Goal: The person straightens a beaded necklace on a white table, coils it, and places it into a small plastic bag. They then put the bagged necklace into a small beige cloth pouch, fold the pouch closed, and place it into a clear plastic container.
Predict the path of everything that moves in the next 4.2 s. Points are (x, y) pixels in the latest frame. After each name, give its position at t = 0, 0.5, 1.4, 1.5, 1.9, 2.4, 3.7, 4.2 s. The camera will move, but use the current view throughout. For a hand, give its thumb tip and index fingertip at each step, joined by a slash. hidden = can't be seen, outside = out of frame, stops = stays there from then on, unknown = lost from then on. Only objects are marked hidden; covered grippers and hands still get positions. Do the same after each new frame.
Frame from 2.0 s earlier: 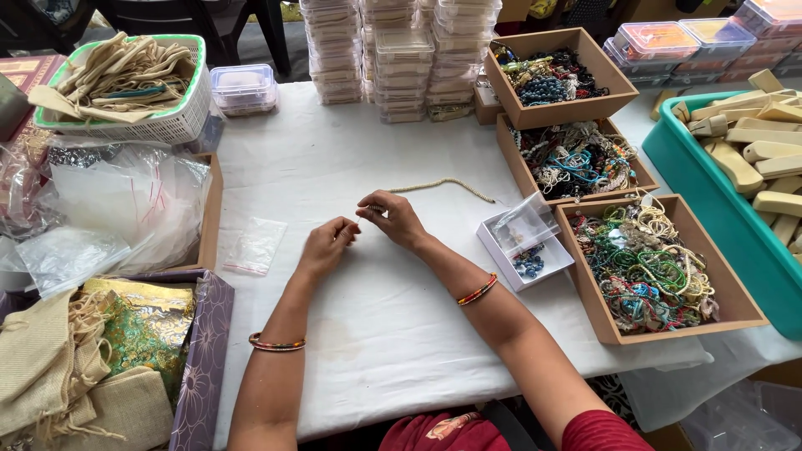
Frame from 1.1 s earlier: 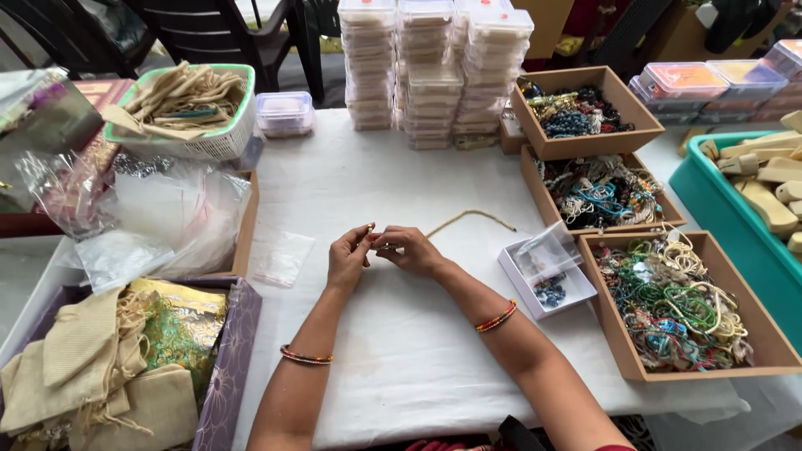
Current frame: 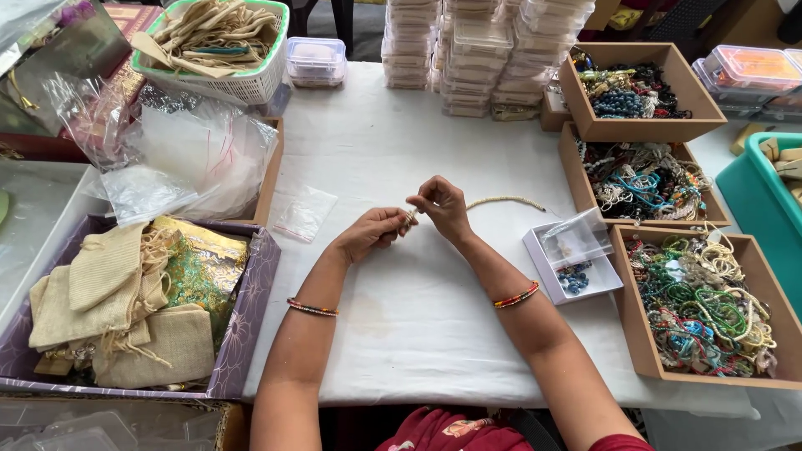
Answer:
cream beaded necklace: (469, 207) (394, 216) (417, 221) (417, 219) (411, 209) (401, 200) (403, 214) (399, 220)
left hand: (406, 216)/(414, 225) (381, 187)/(390, 185) (400, 215)/(399, 218) (407, 215)/(400, 220) (398, 204)/(397, 215) (384, 190)/(399, 204) (395, 204)/(403, 217) (394, 201)/(407, 212)
right hand: (409, 202)/(421, 201) (397, 225)/(393, 218) (399, 221)/(404, 208) (401, 220)/(406, 206) (408, 208)/(415, 204) (407, 200)/(414, 197) (400, 216)/(403, 211) (400, 218)/(404, 208)

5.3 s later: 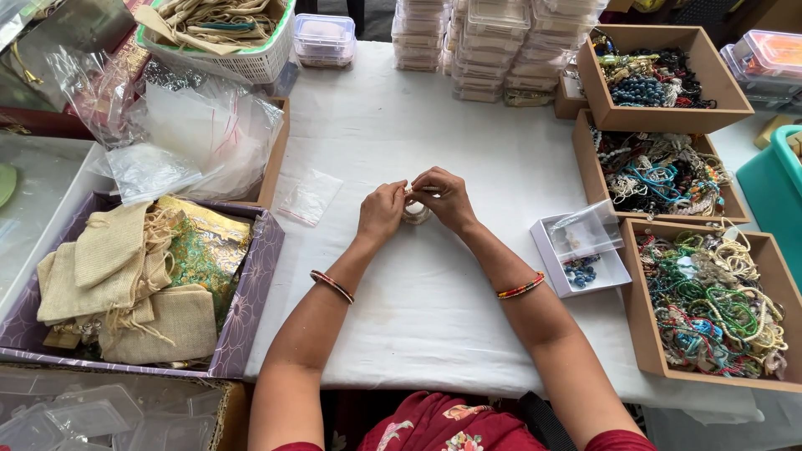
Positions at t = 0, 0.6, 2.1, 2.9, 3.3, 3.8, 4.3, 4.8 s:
cream beaded necklace: (415, 210) (404, 196) (398, 194) (402, 188) (404, 186) (403, 188) (412, 184) (418, 188)
left hand: (403, 186)/(405, 183) (403, 184)/(403, 174) (384, 181)/(397, 178) (394, 181)/(400, 168) (393, 180)/(399, 167) (393, 172)/(394, 171) (399, 173)/(400, 166) (404, 177)/(402, 178)
right hand: (409, 194)/(411, 190) (418, 181)/(418, 175) (397, 209)/(399, 198) (412, 197)/(413, 178) (416, 192)/(418, 176) (415, 189)/(414, 175) (424, 177)/(420, 169) (426, 175)/(420, 167)

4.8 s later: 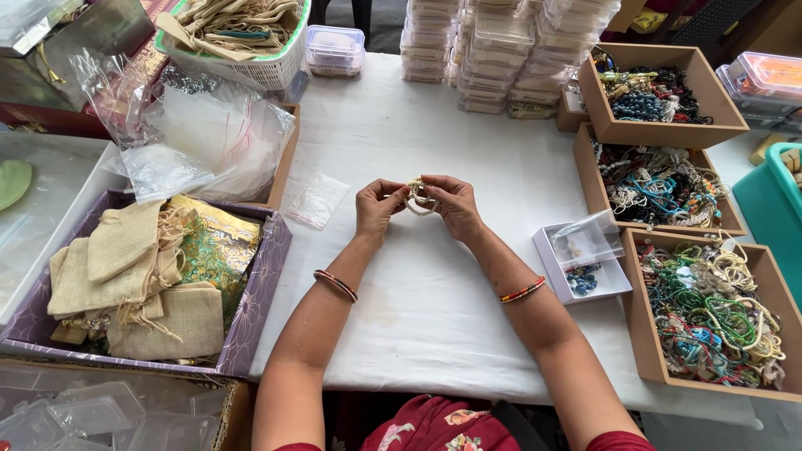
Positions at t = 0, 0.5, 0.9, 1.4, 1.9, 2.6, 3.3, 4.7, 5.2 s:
cream beaded necklace: (420, 198) (426, 195) (426, 195) (424, 193) (423, 186) (420, 184) (423, 185) (408, 192) (403, 196)
small clear plastic zip bag: (317, 199) (317, 199) (317, 199) (317, 199) (317, 199) (317, 199) (386, 192) (391, 186) (376, 176)
left hand: (407, 187)/(405, 188) (410, 196)/(406, 182) (415, 201)/(410, 180) (416, 194)/(411, 182) (411, 194)/(408, 174) (406, 190)/(405, 178) (386, 214)/(377, 189) (394, 206)/(395, 200) (390, 201)/(391, 191)
right hand: (428, 185)/(422, 178) (431, 183)/(426, 174) (432, 182)/(426, 175) (429, 181)/(424, 174) (415, 196)/(417, 171) (417, 194)/(417, 175) (420, 192)/(421, 173) (407, 202)/(405, 183) (407, 205)/(405, 190)

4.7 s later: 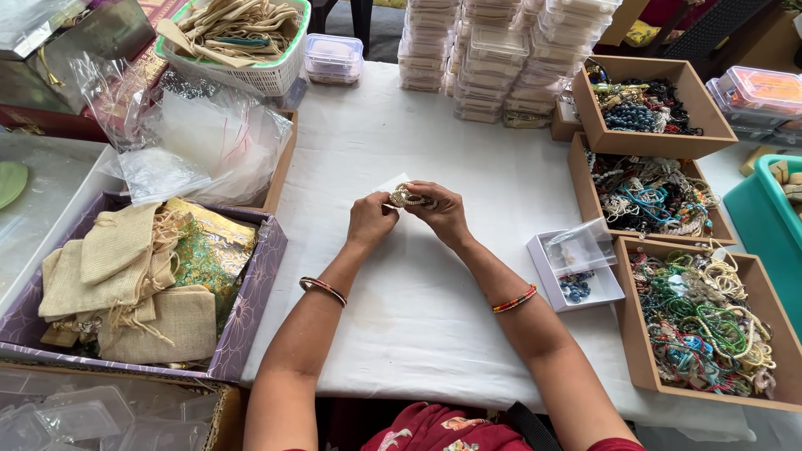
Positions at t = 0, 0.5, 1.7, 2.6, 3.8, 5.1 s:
small clear plastic zip bag: (392, 190) (377, 180) (381, 185) (380, 194) (381, 187) (394, 185)
left hand: (394, 210)/(395, 205) (390, 206)/(391, 195) (393, 209)/(399, 188) (406, 215)/(414, 192) (398, 213)/(407, 198) (392, 199)/(392, 193)
right hand: (408, 207)/(406, 187) (407, 210)/(406, 194) (409, 210)/(405, 204) (415, 198)/(411, 195) (407, 217)/(406, 205) (397, 200)/(398, 189)

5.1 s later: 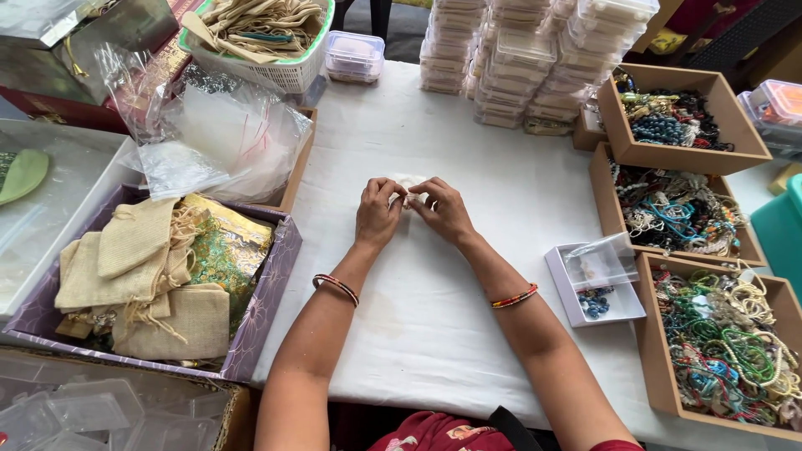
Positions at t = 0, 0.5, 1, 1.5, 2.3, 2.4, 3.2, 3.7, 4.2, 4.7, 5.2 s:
cream beaded necklace: (409, 190) (410, 186) (409, 191) (409, 201) (419, 213) (419, 214) (428, 214) (437, 192) (446, 179) (424, 204) (427, 192)
small clear plastic zip bag: (406, 185) (410, 184) (410, 190) (413, 193) (418, 205) (418, 206) (427, 208) (442, 186) (451, 178) (429, 202) (432, 194)
small beige cloth pouch: (134, 236) (134, 236) (134, 236) (134, 236) (134, 236) (134, 236) (372, 196) (369, 209) (378, 184) (387, 178) (390, 174)
left hand: (404, 199)/(404, 193) (398, 203)/(399, 199) (397, 193)/(400, 190) (414, 196)/(413, 188) (371, 156)/(363, 140) (316, 144)/(296, 120) (360, 228)/(363, 191) (430, 224)/(412, 186) (411, 194)/(415, 186) (408, 195)/(403, 192) (408, 192)/(412, 181)
right hand: (409, 200)/(410, 189) (413, 207)/(422, 198) (414, 194)/(417, 185) (424, 186)/(421, 174) (423, 189)/(425, 189) (425, 187)/(427, 188) (433, 191)/(436, 189) (451, 175)/(460, 164) (452, 175)/(483, 154) (442, 195)/(441, 169) (439, 190)/(449, 184)

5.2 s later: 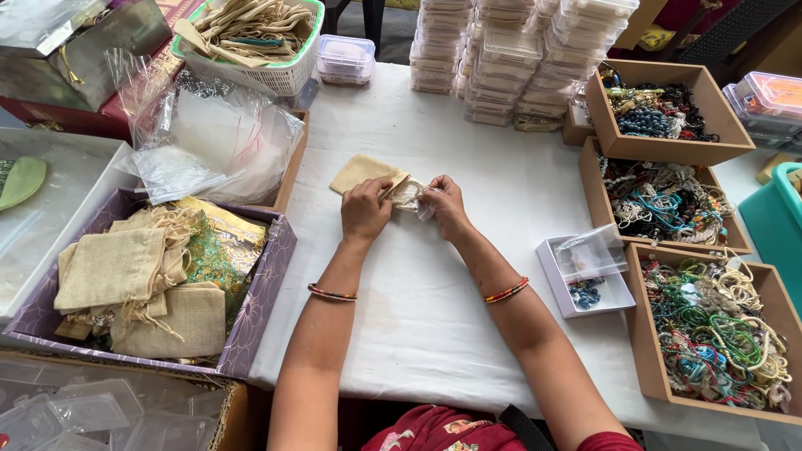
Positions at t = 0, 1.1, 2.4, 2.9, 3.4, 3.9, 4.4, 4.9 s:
small clear plastic zip bag: (412, 197) (407, 203) hidden hidden (389, 196) (390, 198) hidden hidden
small beige cloth pouch: (367, 177) (405, 167) (413, 178) stops
left hand: (387, 194)/(391, 184) (392, 194)/(385, 186) (402, 204)/(402, 178) (395, 203)/(401, 181) (400, 207)/(403, 188) (399, 209)/(404, 189) (403, 203)/(404, 192) (403, 199)/(406, 196)
right hand: (420, 192)/(430, 186) (411, 195)/(421, 191) (416, 196)/(421, 189) (415, 209)/(417, 187) (412, 201)/(415, 193) (413, 195)/(417, 190) (425, 199)/(420, 188) (422, 194)/(422, 192)

